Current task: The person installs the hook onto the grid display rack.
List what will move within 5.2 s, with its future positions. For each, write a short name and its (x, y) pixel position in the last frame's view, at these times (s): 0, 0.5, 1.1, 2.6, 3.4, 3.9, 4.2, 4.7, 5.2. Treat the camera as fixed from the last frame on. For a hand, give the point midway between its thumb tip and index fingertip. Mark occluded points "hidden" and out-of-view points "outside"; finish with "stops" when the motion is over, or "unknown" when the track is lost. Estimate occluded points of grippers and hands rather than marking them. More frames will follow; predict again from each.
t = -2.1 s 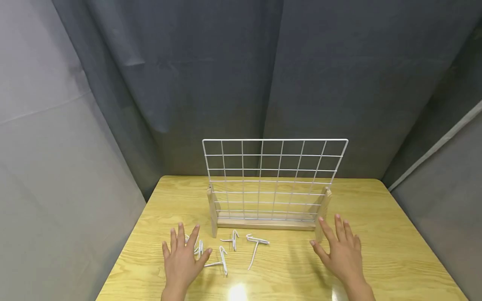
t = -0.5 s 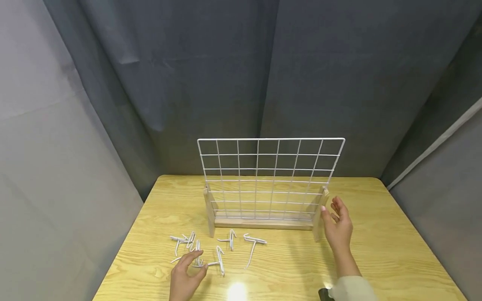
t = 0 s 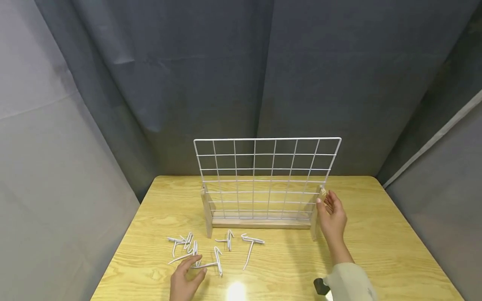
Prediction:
long white metal hook: (216, 263) (216, 263) (216, 263) (215, 261) (212, 247) (219, 233) (218, 221) (215, 211) (213, 204)
left hand: (212, 260) (212, 259) (216, 261) (218, 267) (219, 255) (226, 241) (227, 229) (224, 218) (223, 210)

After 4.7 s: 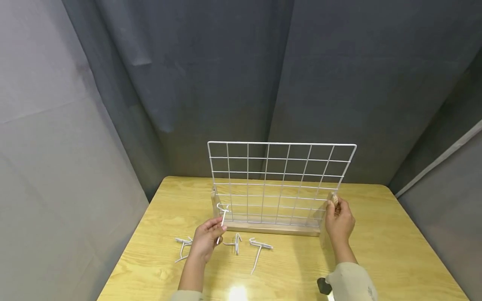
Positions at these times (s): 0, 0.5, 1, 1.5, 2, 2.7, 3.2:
long white metal hook: (224, 213) (223, 206) (224, 197) (223, 192) (219, 184) stops
left hand: (233, 221) (232, 213) (232, 204) (232, 198) (227, 188) stops

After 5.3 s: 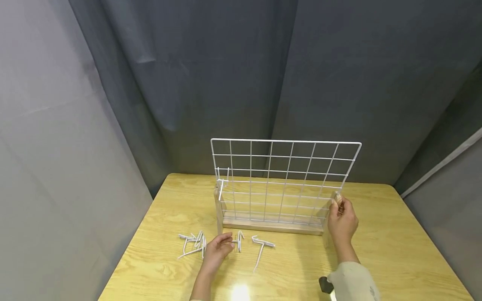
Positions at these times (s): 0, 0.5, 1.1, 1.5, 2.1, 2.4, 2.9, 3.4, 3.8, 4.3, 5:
short white metal hook: (239, 241) (239, 241) (238, 241) (238, 241) (239, 245) (239, 244) (241, 246) (242, 246) (239, 244) (240, 236) (243, 219)
left hand: (239, 236) (238, 233) (238, 238) (239, 245) (242, 245) (244, 246) (245, 250) (248, 249) (247, 247) (248, 236) (251, 220)

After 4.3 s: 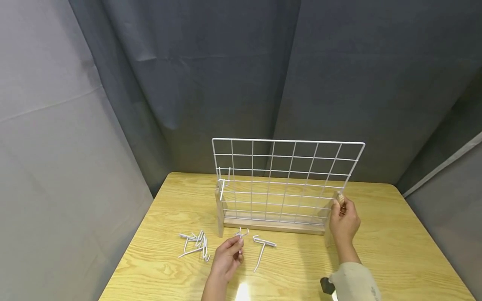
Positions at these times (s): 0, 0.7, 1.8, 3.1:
short white metal hook: (242, 236) (245, 219) (245, 190) (242, 177)
left hand: (250, 236) (252, 219) (252, 194) (251, 179)

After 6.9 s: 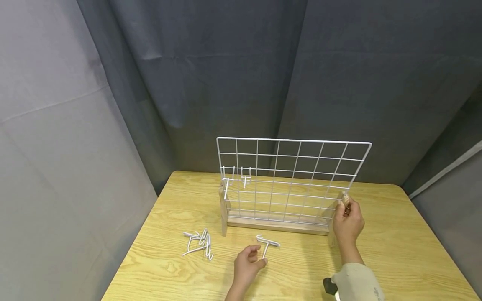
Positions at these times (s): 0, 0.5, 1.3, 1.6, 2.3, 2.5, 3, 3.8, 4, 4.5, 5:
long white metal hook: (267, 244) (267, 244) (266, 243) (263, 241) (264, 239) (264, 236) (263, 233) (264, 220) (263, 215) (263, 206) (261, 195)
left hand: (270, 251) (270, 252) (268, 251) (268, 251) (270, 248) (269, 244) (269, 240) (271, 228) (271, 223) (272, 214) (271, 203)

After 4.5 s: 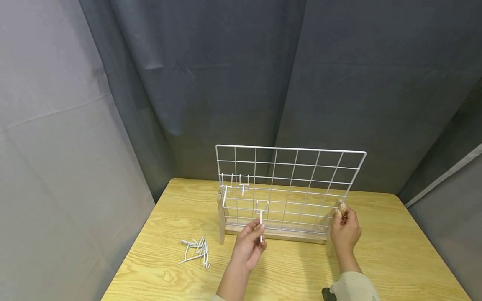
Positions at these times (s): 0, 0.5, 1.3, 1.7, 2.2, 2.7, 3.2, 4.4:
long white metal hook: (261, 212) (259, 202) (262, 191) stops
left hand: (270, 221) (269, 210) (271, 199) (273, 195) (273, 192) (271, 194) (270, 195) (266, 225)

